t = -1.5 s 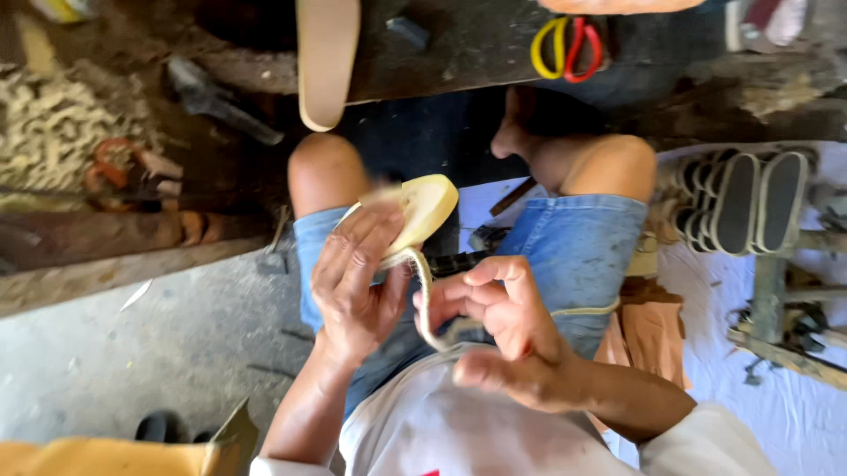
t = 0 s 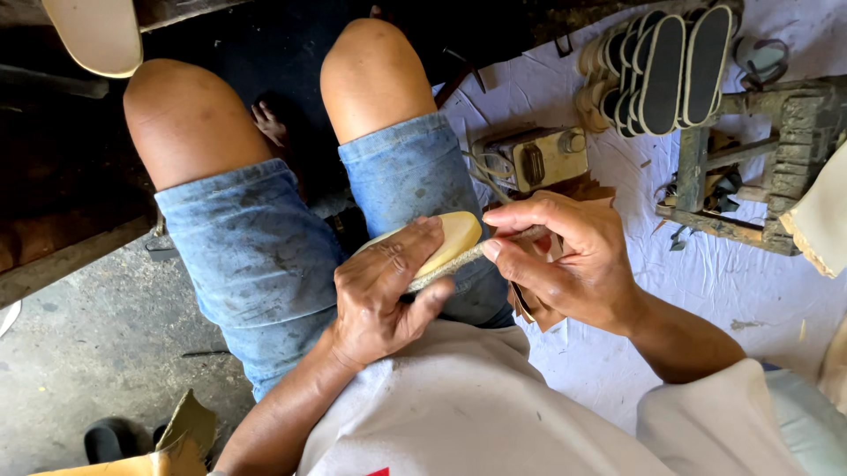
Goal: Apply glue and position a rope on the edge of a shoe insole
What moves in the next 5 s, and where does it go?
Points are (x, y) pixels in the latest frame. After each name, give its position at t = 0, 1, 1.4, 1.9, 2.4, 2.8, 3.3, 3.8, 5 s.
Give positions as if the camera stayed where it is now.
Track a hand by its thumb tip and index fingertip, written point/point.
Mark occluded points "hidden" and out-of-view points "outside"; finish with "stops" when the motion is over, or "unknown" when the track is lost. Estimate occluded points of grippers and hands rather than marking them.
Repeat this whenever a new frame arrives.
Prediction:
pale yellow shoe insole: (443, 246) (442, 242) (434, 251) (413, 264) (380, 295) (349, 328) (318, 364) (309, 344) (310, 320)
braided beige rope: (482, 249) (486, 234) (484, 241) (464, 252) (414, 297) (410, 329) (374, 365) (359, 355) (355, 346)
left hand: (446, 292)/(437, 235) (441, 275)/(438, 241) (427, 291)/(425, 243) (417, 290)/(412, 248) (385, 323)/(379, 279) (369, 345)/(372, 298) (332, 415)/(322, 337) (313, 387)/(306, 338) (318, 388)/(315, 335)
right hand: (489, 250)/(490, 221) (473, 242)/(475, 209) (465, 261)/(466, 209) (441, 274)/(440, 223) (405, 312)/(403, 244) (410, 304)/(410, 251) (379, 354)/(365, 333) (366, 348)/(344, 308) (358, 360)/(344, 301)

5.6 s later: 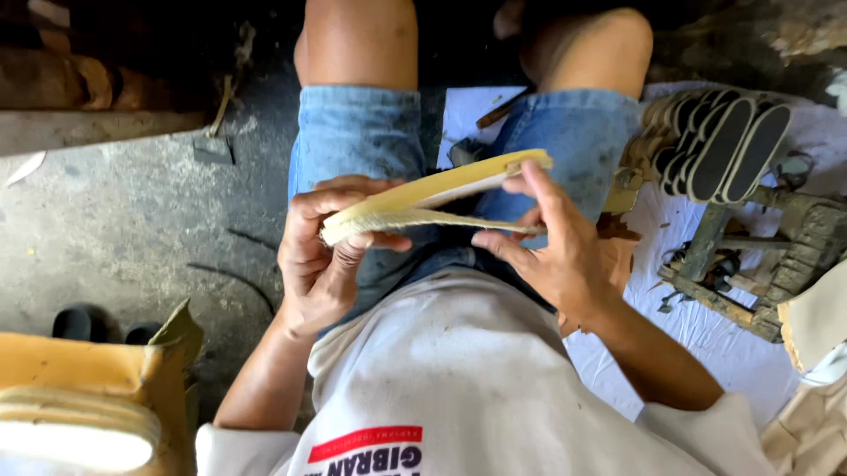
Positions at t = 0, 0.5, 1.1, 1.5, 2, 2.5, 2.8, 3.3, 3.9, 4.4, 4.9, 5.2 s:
pale yellow shoe insole: (437, 189) (460, 178) (436, 188) (425, 178) (422, 180) (424, 180) (421, 183) (426, 195) (431, 191) (421, 197) (422, 201) (444, 205)
braided beige rope: (463, 221) (509, 172) (443, 232) (409, 236) (421, 219) (429, 217) (428, 216) (428, 230) (400, 231) (419, 236) (441, 236) (469, 250)
left hand: (363, 240)/(364, 208) (413, 214)/(420, 181) (383, 245)/(402, 202) (367, 243)/(391, 204) (369, 237)/(392, 204) (364, 231)/(389, 207) (379, 235)/(386, 206) (372, 242)/(390, 212) (379, 238)/(388, 210) (368, 253)/(379, 216) (364, 257)/(382, 221) (403, 284)/(419, 231)
right hand: (484, 241)/(529, 166) (494, 251)/(546, 146) (497, 227)/(489, 132) (421, 257)/(431, 184) (421, 225)/(428, 163) (413, 223)/(414, 163) (406, 223)/(407, 163) (414, 235)/(418, 171) (409, 238)/(415, 180) (434, 235)/(439, 192) (454, 243)/(465, 180) (473, 265)/(488, 197)

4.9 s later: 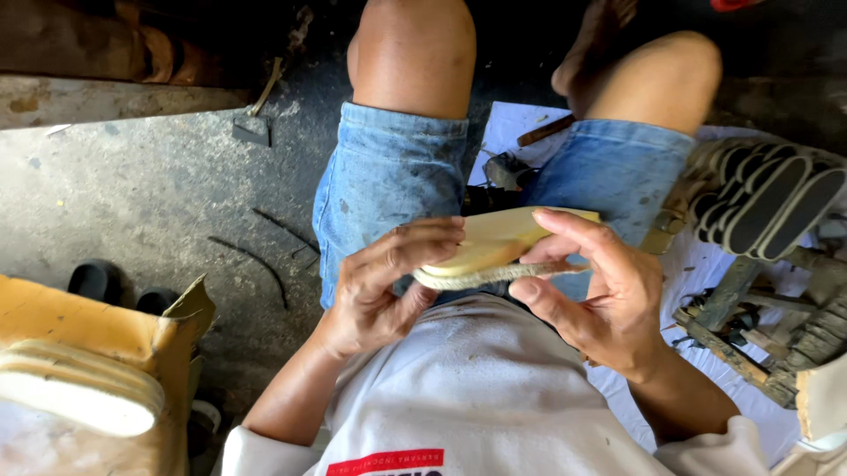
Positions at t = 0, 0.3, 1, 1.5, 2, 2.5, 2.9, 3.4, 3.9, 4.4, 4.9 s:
pale yellow shoe insole: (500, 238) (528, 250) (549, 247) (530, 240) (503, 219) (498, 217) stops
braided beige rope: (506, 272) (536, 294) (534, 350) (526, 292) (496, 257) (493, 253) (493, 248) (497, 245) (495, 241) (495, 235) (490, 235)
left hand: (432, 287)/(453, 250) (474, 327)/(494, 271) (505, 314)/(518, 262) (477, 298)/(489, 254) (430, 253)/(453, 227) (433, 257)/(448, 224) (430, 250)/(447, 227) (433, 246)/(446, 229) (442, 244)/(445, 225) (443, 243)/(449, 226) (450, 241)/(451, 224)
right hand: (519, 282)/(540, 218) (537, 310)/(566, 242) (529, 391)/(572, 329) (538, 298)/(567, 248) (479, 259)/(489, 220) (477, 252)/(490, 220) (473, 246)/(483, 216) (469, 241)/(477, 208) (504, 247)/(524, 203) (502, 236)/(516, 198) (498, 235)/(504, 195)

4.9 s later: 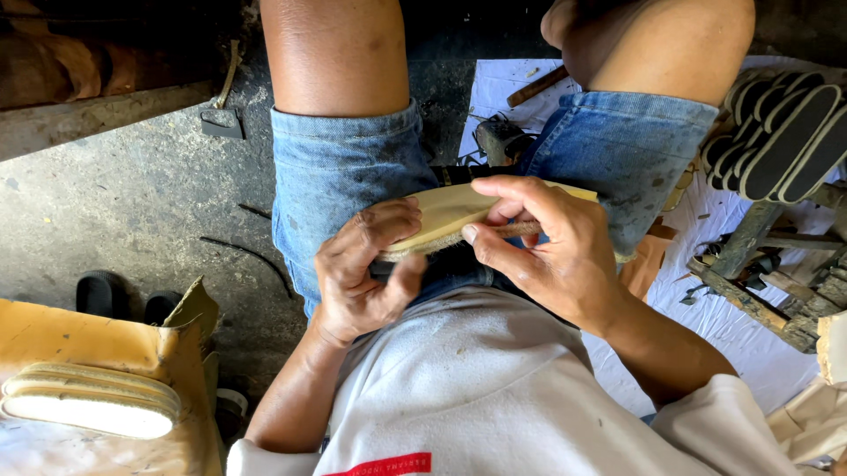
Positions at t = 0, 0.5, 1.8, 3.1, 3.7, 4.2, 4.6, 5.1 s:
pale yellow shoe insole: (468, 212) (471, 211) (504, 215) (487, 199) (488, 197) (464, 214) (441, 211) (496, 217)
braided beige rope: (463, 235) (489, 219) (504, 250) (497, 224) (497, 222) (464, 224) (441, 225) (509, 237)
left hand: (414, 253)/(418, 230) (436, 242)/(424, 230) (445, 255)/(453, 228) (445, 245)/(448, 214) (445, 243)/(448, 215) (417, 242)/(387, 201) (413, 240)/(389, 192) (449, 260)/(456, 230)
right hand: (473, 233)/(475, 189) (468, 225)/(464, 174) (521, 275)/(542, 212) (509, 224)/(529, 174) (506, 220)/(526, 169) (496, 228)/(526, 168) (450, 209)/(435, 181) (508, 220)/(557, 176)

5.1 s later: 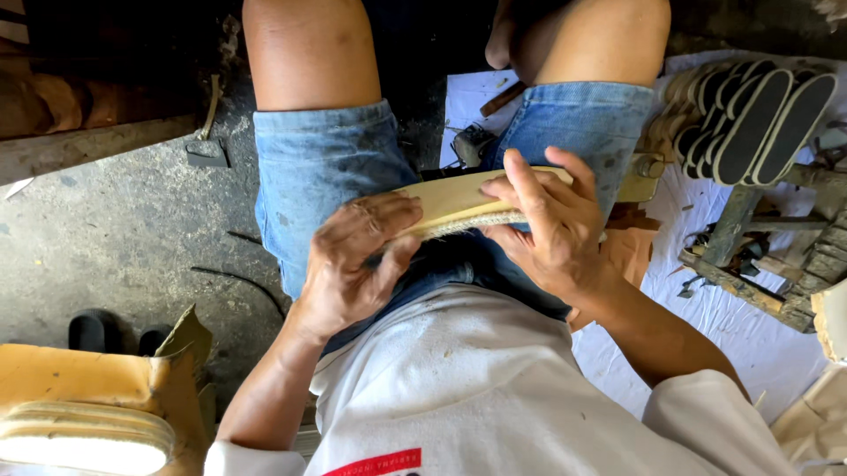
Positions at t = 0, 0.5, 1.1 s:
braided beige rope: (474, 221) (463, 217) (454, 279)
left hand: (415, 245)/(420, 216) (399, 237)/(387, 231) (400, 231)/(398, 203)
right hand: (474, 207)/(509, 154) (483, 195)/(503, 150) (485, 351)/(497, 330)

